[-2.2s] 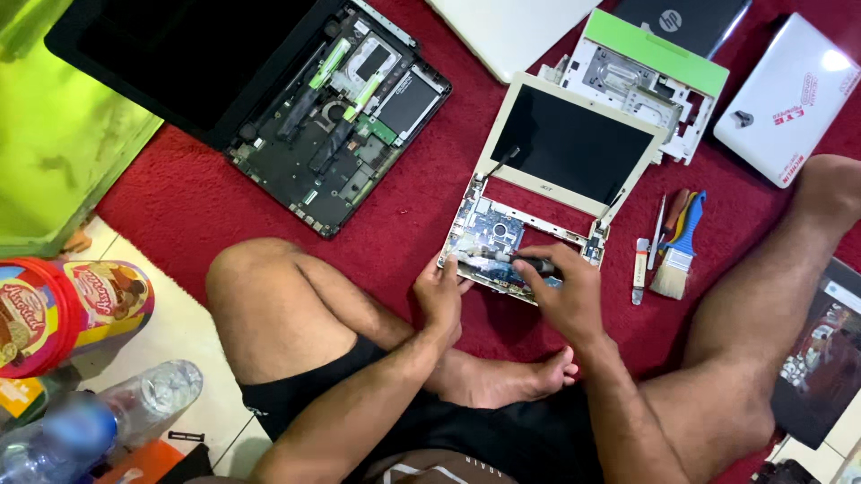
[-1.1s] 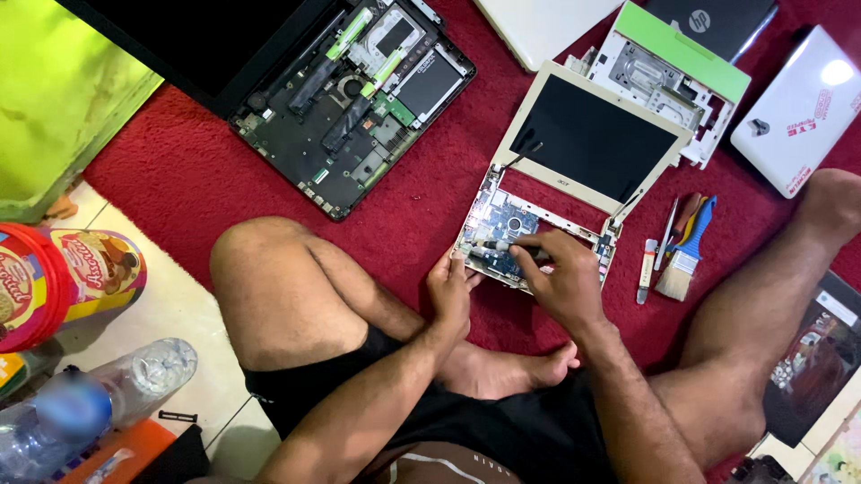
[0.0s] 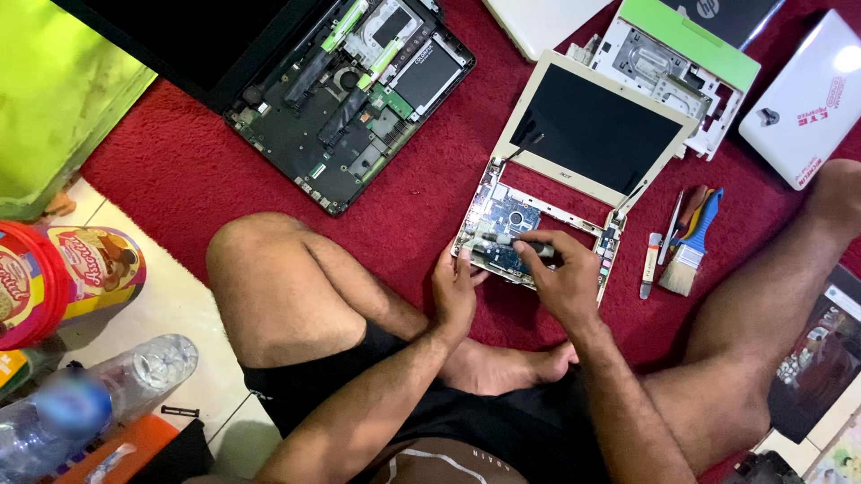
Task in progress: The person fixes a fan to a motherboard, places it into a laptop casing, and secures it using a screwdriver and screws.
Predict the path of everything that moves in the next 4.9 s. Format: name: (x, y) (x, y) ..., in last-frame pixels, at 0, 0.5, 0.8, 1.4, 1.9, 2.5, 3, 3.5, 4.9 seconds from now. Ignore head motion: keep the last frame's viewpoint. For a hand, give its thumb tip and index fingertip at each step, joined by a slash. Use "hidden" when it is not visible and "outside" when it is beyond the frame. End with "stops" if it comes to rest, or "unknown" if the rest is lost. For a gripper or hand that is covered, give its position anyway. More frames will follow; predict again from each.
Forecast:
black and silver precision screwdriver: (517, 245) (497, 239) (492, 236) (484, 237) (485, 237) (502, 251) (478, 249) (462, 248) hidden
left hand: (465, 249)/(460, 233) (477, 255)/(453, 234) (478, 256)/(452, 235) (459, 250)/(444, 246) (462, 250)/(449, 244) (463, 254)/(453, 244) stops
right hand: (519, 246)/(522, 237) (500, 243)/(508, 237) (489, 244)/(495, 237) (484, 244)/(491, 239) (485, 244)/(491, 239) (493, 257)/(496, 247) (483, 255)/(483, 249) (471, 246)/(468, 248) (472, 252)/(452, 259)

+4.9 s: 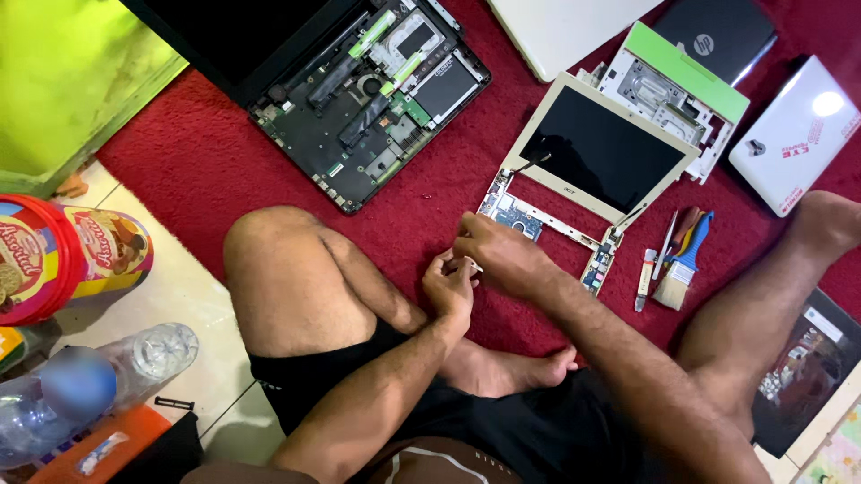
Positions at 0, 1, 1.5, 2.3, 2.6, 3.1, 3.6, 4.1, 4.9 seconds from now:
black and silver precision screwdriver: hidden hidden hidden (592, 275) (610, 272) (621, 277) (583, 277) (595, 278) (576, 289)
left hand: (469, 260)/(458, 250) (466, 257)/(456, 249) (461, 259)/(456, 249) (437, 192)/(438, 182) (413, 200)/(416, 195) (411, 185)/(405, 186) (538, 253)/(535, 245) (542, 251)/(537, 244) (504, 282)/(513, 271)
right hand: (478, 253)/(458, 257) (475, 244)/(466, 248) (473, 255)/(460, 243) (598, 284)/(606, 273) (614, 280)/(622, 269) (626, 283)/(633, 273) (587, 284)/(597, 272) (600, 284)/(605, 273) (577, 290)/(581, 287)

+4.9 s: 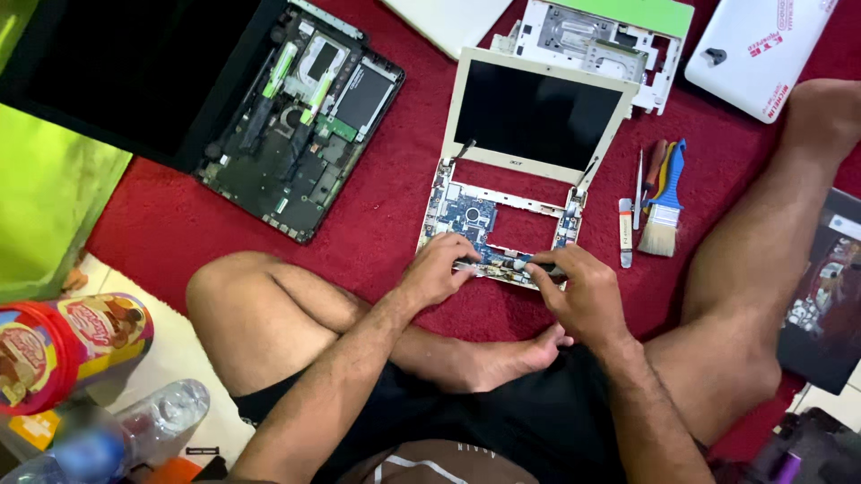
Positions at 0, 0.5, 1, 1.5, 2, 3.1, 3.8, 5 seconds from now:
black and silver precision screwdriver: (527, 266) (505, 271) (489, 270) (475, 267) (478, 254) hidden (616, 254) (598, 279)
left hand: (472, 273)/(478, 260) (471, 264)/(479, 263) (468, 264)/(481, 266) (470, 263)/(484, 264) (468, 257)/(481, 256) (464, 245)/(465, 208) (463, 249)/(473, 216) (470, 269)/(473, 265)
right hand: (529, 268)/(532, 263) (511, 274)/(512, 273) (499, 275)/(502, 279) (487, 274)/(495, 279) (486, 274)/(486, 271) (492, 275)/(483, 266) (613, 258)/(624, 252) (483, 279)/(486, 276)

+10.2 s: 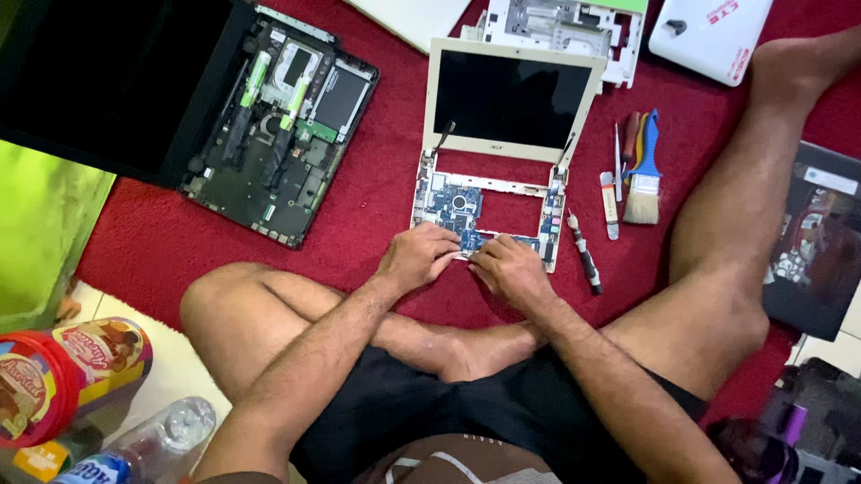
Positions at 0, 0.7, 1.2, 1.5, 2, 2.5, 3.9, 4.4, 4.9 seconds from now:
left hand: (456, 255)/(456, 252) (462, 255)/(459, 251) (474, 252)/(468, 250) (475, 255)/(476, 251) (473, 262)/(480, 258) (472, 261)/(481, 253) (517, 243)/(523, 226) (530, 203)/(532, 190) (528, 205)/(533, 190)
right hand: (471, 264)/(475, 264) (481, 254)/(478, 250) (491, 259)/(493, 252) (495, 258)/(495, 251) (501, 261)/(500, 251) (550, 230)/(558, 208) (544, 200)/(542, 193) (539, 195)/(540, 188) (545, 206)/(544, 200)

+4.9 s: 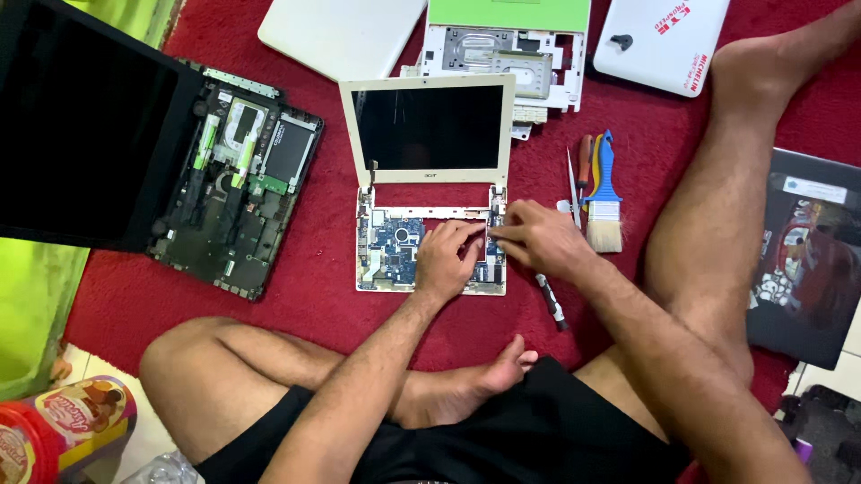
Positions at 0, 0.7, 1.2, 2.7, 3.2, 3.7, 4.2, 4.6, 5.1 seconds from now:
black and silver precision screwdriver: (549, 294) (549, 294) (549, 294) (541, 239) (538, 235) (528, 228) (490, 259) (507, 253) (497, 262)
left hand: (481, 242)/(485, 227) (482, 241)/(486, 226) (487, 251)/(489, 230) (319, 245)/(322, 241) (313, 260)/(313, 257) (308, 253)/(310, 250) (434, 250)/(433, 244) (453, 245)/(455, 241) (453, 260)/(453, 253)
right hand: (496, 244)/(497, 235) (499, 237)/(494, 228) (496, 238)/(493, 232) (539, 235)/(544, 200) (536, 237)/(538, 205) (531, 241)/(533, 212) (496, 263)/(499, 235) (506, 248)/(506, 240) (504, 263)/(503, 246)

